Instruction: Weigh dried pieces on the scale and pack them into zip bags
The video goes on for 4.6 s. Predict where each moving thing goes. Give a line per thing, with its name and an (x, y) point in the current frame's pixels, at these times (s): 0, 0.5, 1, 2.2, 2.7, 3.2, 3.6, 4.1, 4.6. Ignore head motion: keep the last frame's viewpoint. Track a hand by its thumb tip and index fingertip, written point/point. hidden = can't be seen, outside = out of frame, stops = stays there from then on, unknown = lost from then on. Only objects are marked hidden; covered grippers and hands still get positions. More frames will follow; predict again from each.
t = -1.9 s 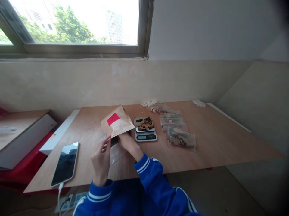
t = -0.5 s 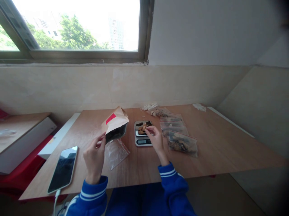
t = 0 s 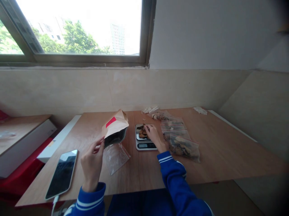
kraft paper pouch with red label: (116, 128) (116, 128) (116, 128) (118, 128) (118, 131) (117, 128) (119, 126) (121, 125) (123, 128)
left hand: (104, 141)/(103, 138) (104, 142)/(103, 138) (105, 143)/(103, 139) (109, 142)/(107, 139) (114, 152)/(113, 148) (114, 150)/(113, 147) (113, 145)/(111, 143) (115, 141)/(113, 138) (116, 138)/(113, 137)
right hand: (146, 127)/(144, 128) (149, 124)/(148, 124) (159, 136)/(159, 135) (142, 141)/(135, 140) unknown

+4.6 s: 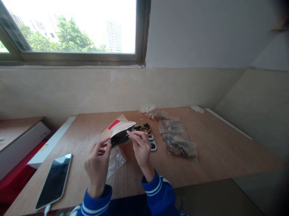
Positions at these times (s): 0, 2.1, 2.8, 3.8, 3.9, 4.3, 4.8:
kraft paper pouch with red label: (118, 130) (116, 139) (114, 135) (116, 137) (116, 137) (116, 139) (116, 135)
left hand: (111, 141)/(108, 139) (115, 159)/(112, 158) (111, 152)/(108, 150) (115, 157)/(112, 154) (115, 158)/(112, 155) (115, 161)/(114, 158) (113, 147)/(111, 145)
right hand: (133, 136)/(128, 131) (116, 152)/(110, 144) (150, 135)/(147, 135) (116, 151)/(110, 146) (114, 149)/(109, 145) unknown

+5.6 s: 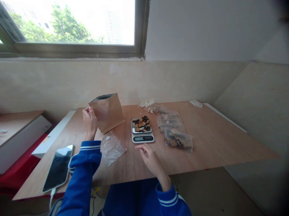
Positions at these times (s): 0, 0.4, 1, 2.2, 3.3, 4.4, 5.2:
clear zip bag: (112, 149) (114, 146) (125, 151) (125, 128) (122, 129) stops
left hand: (89, 107)/(91, 108) (115, 140)/(112, 144) (127, 147)/(130, 148) (119, 127)/(120, 136) stops
right hand: (141, 149)/(135, 149) (137, 153)/(131, 153) (130, 150)/(128, 150) (146, 128)/(146, 127) (140, 134)/(138, 133) (142, 118)/(140, 114) (145, 120)/(144, 120)

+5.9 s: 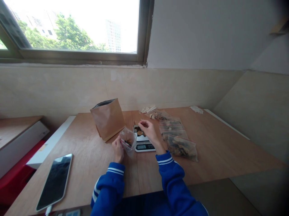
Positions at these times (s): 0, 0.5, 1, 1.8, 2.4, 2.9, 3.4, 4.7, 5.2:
clear zip bag: (128, 141) (127, 140) (127, 140) (127, 139) (127, 141) (127, 141) (124, 142) (129, 158) (135, 158)
heap of brown dried pieces: (139, 128) (127, 139) (127, 139) (127, 138) (127, 139) (127, 140) (125, 139) (127, 162) (132, 161)
right hand: (139, 124)/(140, 123) (132, 126)/(129, 125) (135, 129)/(135, 128) (130, 121)/(130, 125) (143, 130)/(143, 130) (132, 122)/(133, 125) (134, 138)/(135, 135) (138, 155)/(138, 151) (151, 147)/(148, 148)

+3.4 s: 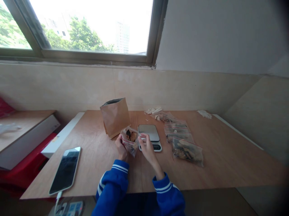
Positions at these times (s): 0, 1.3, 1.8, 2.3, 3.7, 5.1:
clear zip bag: (130, 140) (134, 156) (139, 156) (140, 156) (142, 157) (142, 158)
heap of brown dried pieces: (131, 137) (132, 158) (137, 158) (141, 157) (143, 159) (143, 159)
right hand: (139, 137)/(141, 134) (143, 153)/(143, 150) (156, 147)/(153, 148) (152, 149)/(148, 149) (159, 150)/(155, 148) (155, 150)/(154, 149)

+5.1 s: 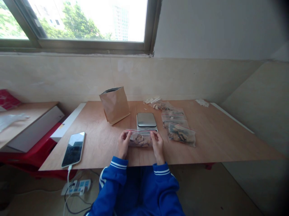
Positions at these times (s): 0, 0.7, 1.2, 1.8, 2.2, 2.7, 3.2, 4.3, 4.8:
clear zip bag: (140, 139) (140, 140) (140, 140) (139, 141) (139, 143) (139, 143) (139, 141) (182, 132) (183, 131)
heap of brown dried pieces: (140, 140) (140, 141) (140, 142) (140, 143) (139, 145) (139, 146) (139, 144) (182, 134) (183, 132)
left hand: (131, 132)/(132, 133) (132, 133)/(133, 133) (134, 134)/(134, 134) (135, 135)/(135, 134) (137, 138)/(138, 137) (139, 138)/(139, 137) (135, 133)/(137, 136) (120, 130)/(114, 127) (118, 120)/(114, 112)
right hand: (152, 133)/(151, 132) (149, 134)/(148, 133) (148, 135)/(147, 134) (145, 136)/(145, 136) (143, 138)/(143, 138) (140, 138)/(140, 138) (145, 133)/(142, 136) (179, 129)/(178, 125) (180, 130)/(178, 126)

